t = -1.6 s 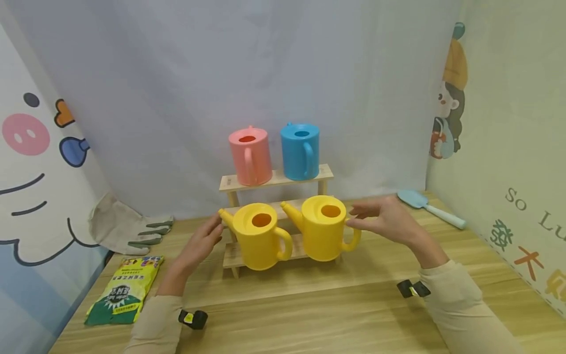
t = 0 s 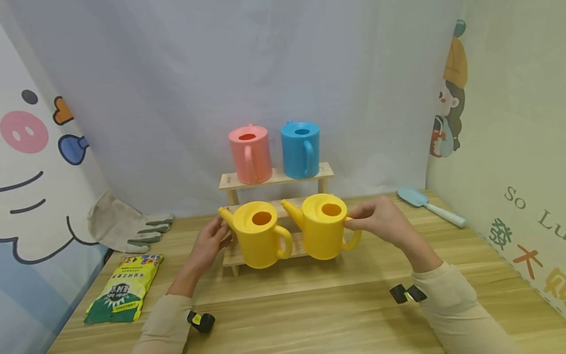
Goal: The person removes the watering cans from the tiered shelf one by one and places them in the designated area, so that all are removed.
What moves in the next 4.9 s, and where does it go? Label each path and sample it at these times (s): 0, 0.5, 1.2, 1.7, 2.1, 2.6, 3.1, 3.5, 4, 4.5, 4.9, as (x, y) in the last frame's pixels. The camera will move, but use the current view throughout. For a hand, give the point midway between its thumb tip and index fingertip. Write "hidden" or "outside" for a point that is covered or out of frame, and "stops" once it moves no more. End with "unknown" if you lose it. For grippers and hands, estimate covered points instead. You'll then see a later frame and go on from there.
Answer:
yellow watering can: (324, 227) (323, 227) (331, 219) (351, 211) (365, 199) (384, 179) (375, 185) (371, 189) (359, 196) (355, 198) (350, 200)
right hand: (338, 220) (338, 220) (347, 209) (366, 198) (382, 188) (395, 177) (381, 183) (375, 189) (361, 197) (353, 199) (348, 201)

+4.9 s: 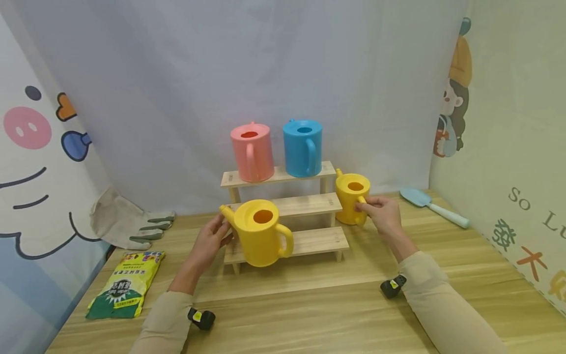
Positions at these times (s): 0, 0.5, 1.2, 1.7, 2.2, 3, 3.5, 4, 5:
right hand: (350, 200) (349, 201) (346, 201) (351, 190) (310, 202) (277, 226) stops

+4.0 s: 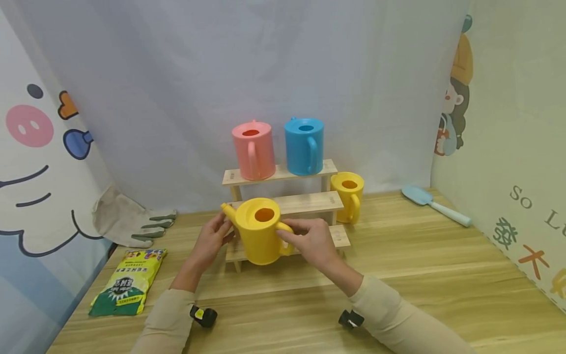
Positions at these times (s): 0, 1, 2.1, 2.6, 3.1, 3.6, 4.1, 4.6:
yellow watering can: (260, 231) (260, 237) (311, 188) (359, 160) (384, 157) (387, 166) (382, 181) (377, 188)
right hand: (275, 224) (276, 225) (333, 180) (378, 159) (395, 157) (391, 171) (385, 183) (379, 190)

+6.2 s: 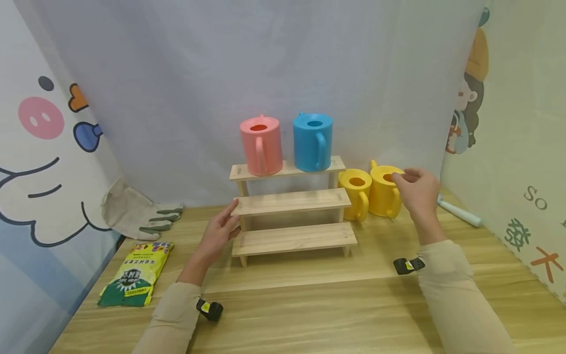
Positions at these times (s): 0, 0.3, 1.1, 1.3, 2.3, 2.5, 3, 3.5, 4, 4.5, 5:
blue watering can: (312, 142) (312, 142) (312, 142) (312, 142) (317, 139) (321, 139) (341, 143) (363, 158) (373, 167) (381, 174) (384, 179)
right hand: (389, 173) (353, 164) (312, 139) (312, 138) (321, 139) (325, 139) (347, 146) (369, 162) (379, 173) (388, 181) (388, 186)

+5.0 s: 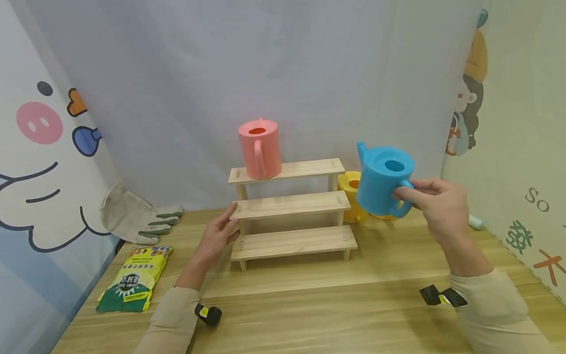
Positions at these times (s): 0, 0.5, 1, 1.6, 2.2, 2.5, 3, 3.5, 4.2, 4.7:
blue watering can: (384, 182) (380, 201) (382, 210) (377, 219) (380, 227) (377, 231) stops
right hand: (388, 189) (389, 198) (390, 208) (383, 216) (387, 224) (383, 228) (383, 235) (385, 241) (385, 238) (388, 226)

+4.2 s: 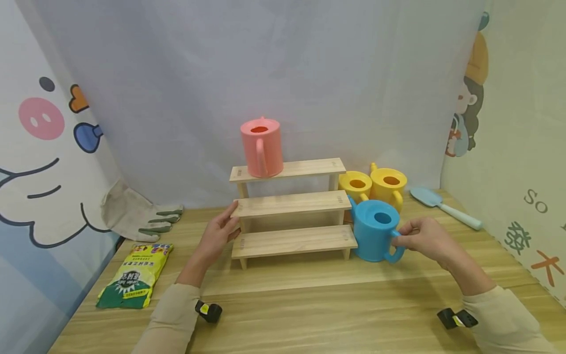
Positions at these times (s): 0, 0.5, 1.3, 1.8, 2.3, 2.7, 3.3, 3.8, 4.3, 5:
right hand: (385, 238) (388, 226) (349, 208) (304, 191) (268, 166) (257, 159) (259, 150) (264, 145) (266, 147) (272, 144)

